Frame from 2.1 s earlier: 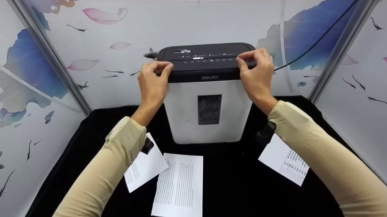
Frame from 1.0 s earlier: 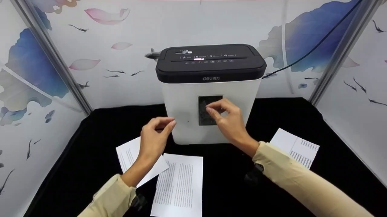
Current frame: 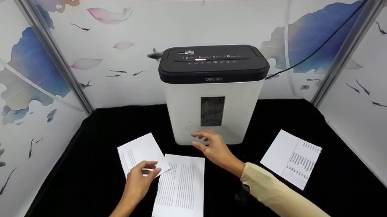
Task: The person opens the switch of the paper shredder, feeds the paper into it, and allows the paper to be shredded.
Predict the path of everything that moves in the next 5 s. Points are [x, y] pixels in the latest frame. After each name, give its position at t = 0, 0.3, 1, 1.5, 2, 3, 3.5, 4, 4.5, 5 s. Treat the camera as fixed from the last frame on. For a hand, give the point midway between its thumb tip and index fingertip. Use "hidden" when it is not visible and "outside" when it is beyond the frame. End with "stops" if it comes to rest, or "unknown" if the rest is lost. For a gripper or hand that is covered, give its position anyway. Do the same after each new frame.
paper sheet with dense text: [180, 186] [180, 186] [181, 186] [181, 185] [179, 180] [190, 152] [193, 145] [200, 136] [206, 123] [210, 101]
left hand: [162, 166] [160, 177] [164, 189] [165, 188] [164, 179] [167, 162] [169, 149] [172, 137] [177, 119] [178, 96]
right hand: [194, 140] [192, 149] [198, 155] [200, 159] [204, 160] [221, 148] [227, 145] [235, 140] [243, 131] [248, 113]

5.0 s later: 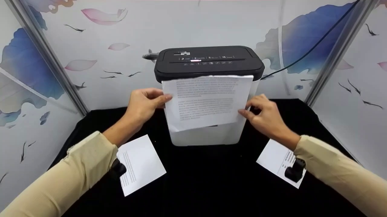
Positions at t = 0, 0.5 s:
paper sheet with dense text: [206, 102] [210, 86]
left hand: [175, 97] [177, 80]
right hand: [244, 113] [248, 98]

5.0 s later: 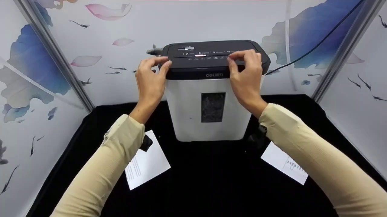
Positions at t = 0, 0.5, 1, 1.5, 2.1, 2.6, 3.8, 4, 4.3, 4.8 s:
mostly blank paper sheet with a few text lines: [146, 160] [146, 160] [146, 160] [146, 160] [146, 160] [146, 160] [147, 169] [148, 169] [149, 171] [157, 166]
left hand: [173, 62] [169, 84] [165, 106] [159, 120] [143, 130] [134, 136] [137, 148] [139, 149] [141, 153] [146, 150]
right hand: [232, 59] [215, 86] [200, 111] [182, 140] [173, 168] [169, 174] [166, 175] [167, 175] [169, 176] [177, 170]

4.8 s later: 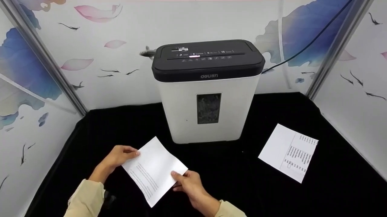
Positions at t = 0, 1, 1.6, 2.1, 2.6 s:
mostly blank paper sheet with a few text lines: [154, 171] [183, 153] [196, 138] [206, 118] [210, 89]
left hand: [143, 154] [158, 151] [169, 144] [175, 127] [177, 100]
right hand: [175, 174] [214, 156] [233, 131] [242, 105] [251, 73]

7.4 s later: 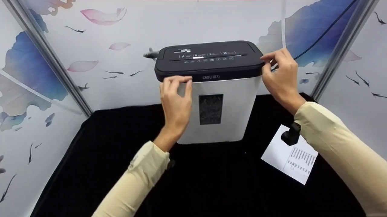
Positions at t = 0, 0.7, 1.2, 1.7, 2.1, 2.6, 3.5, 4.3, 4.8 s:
paper sheet with printed table: [291, 154] [291, 154] [291, 154] [291, 154] [291, 154] [292, 153] [287, 154] [280, 151] [269, 148]
left hand: [195, 81] [227, 120] [255, 151] [266, 163] [265, 162] [268, 160] [265, 160] [258, 162] [245, 155]
right hand: [268, 62] [281, 79] [284, 105] [295, 124] [305, 130] [305, 137] [305, 138] [308, 137] [301, 137]

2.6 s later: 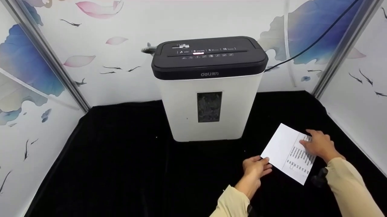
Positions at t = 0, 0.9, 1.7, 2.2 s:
paper sheet with printed table: [291, 153] [286, 154] [279, 150] [268, 148]
left hand: [267, 159] [263, 159] [256, 161] [244, 153]

